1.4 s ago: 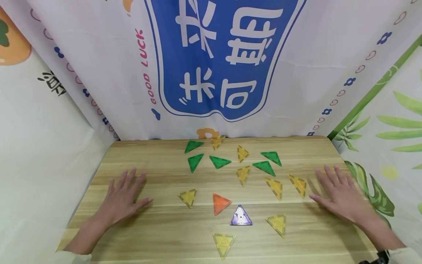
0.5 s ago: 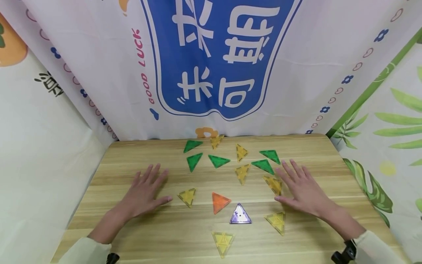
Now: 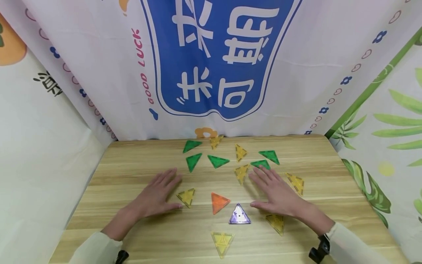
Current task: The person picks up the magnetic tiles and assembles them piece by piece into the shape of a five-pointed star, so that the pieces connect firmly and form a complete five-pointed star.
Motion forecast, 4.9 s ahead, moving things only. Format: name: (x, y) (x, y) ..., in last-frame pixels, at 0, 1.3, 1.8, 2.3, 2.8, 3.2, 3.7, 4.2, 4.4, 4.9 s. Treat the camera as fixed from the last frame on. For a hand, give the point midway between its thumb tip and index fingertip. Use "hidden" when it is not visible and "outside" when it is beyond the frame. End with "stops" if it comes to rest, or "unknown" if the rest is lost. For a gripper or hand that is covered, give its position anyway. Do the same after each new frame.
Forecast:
yellow equilateral triangle tile: (187, 197) (188, 196) (191, 196) (196, 196) stops
orange triangle tile: (218, 202) (218, 202) (213, 200) (208, 198) stops
purple triangle tile: (239, 216) (239, 216) (239, 216) (239, 216) (239, 216) (239, 216) (239, 216) (240, 215) (238, 212) (231, 203)
left hand: (177, 189) (187, 197) (191, 196) (195, 196) (198, 198) stops
right hand: (244, 187) (209, 202) (204, 199) (201, 197) (204, 198) (219, 201) (232, 214) (234, 214) (233, 211) (226, 201)

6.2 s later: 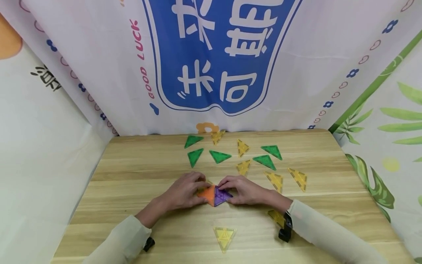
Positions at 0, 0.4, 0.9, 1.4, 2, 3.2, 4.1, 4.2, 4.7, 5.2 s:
orange triangle tile: (208, 194) (205, 192) (204, 192) (202, 191) stops
purple triangle tile: (221, 196) (216, 198) (212, 200) (208, 201) stops
yellow equilateral triangle tile: (224, 236) (224, 236) (224, 236) (224, 237) (224, 238) (224, 191) (218, 180) stops
right hand: (216, 196) (218, 203) (219, 230) (216, 236) (215, 238) (215, 190) (210, 180) (210, 180) (217, 181) (234, 192)

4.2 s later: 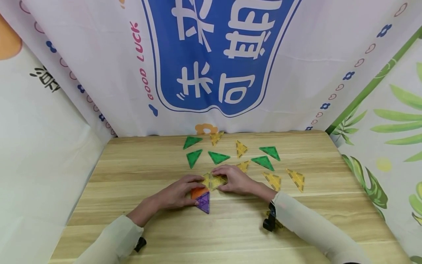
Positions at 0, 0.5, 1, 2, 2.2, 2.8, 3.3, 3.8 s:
yellow equilateral triangle tile: (271, 216) (271, 216) (271, 216) (275, 214) (275, 215) (272, 215) (256, 209) (242, 202)
right hand: (208, 181) (216, 182) (232, 192) (267, 218) (269, 220) (266, 220) (251, 211) (234, 203)

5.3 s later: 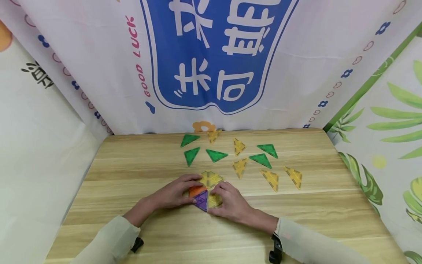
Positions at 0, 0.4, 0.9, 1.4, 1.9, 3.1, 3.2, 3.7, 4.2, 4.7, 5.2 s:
yellow equilateral triangle tile: (204, 179) (203, 179) (196, 181) (179, 183) (156, 184) (129, 186) stops
orange triangle tile: (196, 191) (194, 192) (188, 193) (170, 195) (146, 196) (117, 196) stops
purple triangle tile: (202, 201) (200, 201) (193, 203) (175, 206) (151, 207) (120, 210) (122, 208) (122, 208) (122, 208) hidden hidden
yellow equilateral triangle tile: (214, 179) (211, 179) (204, 180) (187, 182) (164, 183) (134, 184) stops
yellow equilateral triangle tile: (214, 200) (211, 200) (204, 202) (187, 204) (163, 205) (137, 207) stops
left hand: (194, 192) (193, 193) (186, 194) (168, 197) (145, 199) (119, 198) (121, 194) (144, 174) (165, 158) (177, 148) (177, 151)
right hand: (204, 202) (210, 190) (202, 192) (185, 194) (163, 195) (144, 192) (147, 189) (173, 169) (188, 159) (188, 162) (190, 169)

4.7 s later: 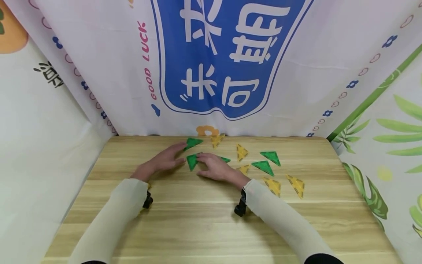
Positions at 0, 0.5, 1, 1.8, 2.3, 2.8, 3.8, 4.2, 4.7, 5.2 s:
green right triangle tile: (193, 142) (193, 144) (189, 153) (189, 163) (188, 163) (185, 165) (181, 170) stops
green right triangle tile: (193, 161) (193, 167) (199, 174) (205, 180) (204, 179) (205, 178) (195, 171) (193, 170) (190, 168) (186, 163)
left hand: (180, 151) (181, 154) (178, 164) (181, 168) (183, 167) (181, 169) (177, 173) (178, 174) (178, 172) (192, 166)
right hand: (191, 166) (192, 173) (198, 183) (206, 183) (204, 183) (202, 182) (188, 173) (187, 173) (188, 172) (208, 176)

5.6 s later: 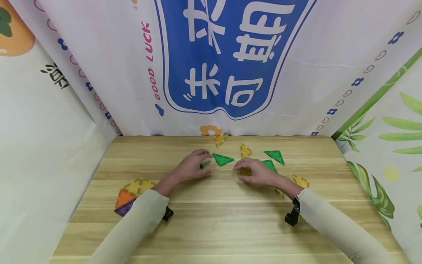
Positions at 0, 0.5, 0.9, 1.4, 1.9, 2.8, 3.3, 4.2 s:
green right triangle tile: (222, 160) (223, 161) (224, 161) (222, 164) (219, 165) (218, 166) (216, 169) (215, 169)
amber right triangle tile: (245, 172) (245, 174) (244, 175) (243, 179) (245, 184) (243, 183) (234, 174) (224, 168)
left hand: (207, 164) (216, 162) (218, 162) (216, 164) (212, 163) (211, 163) stops
right hand: (230, 174) (237, 172) (236, 174) (235, 176) (242, 184) (241, 184) (231, 177) (218, 172)

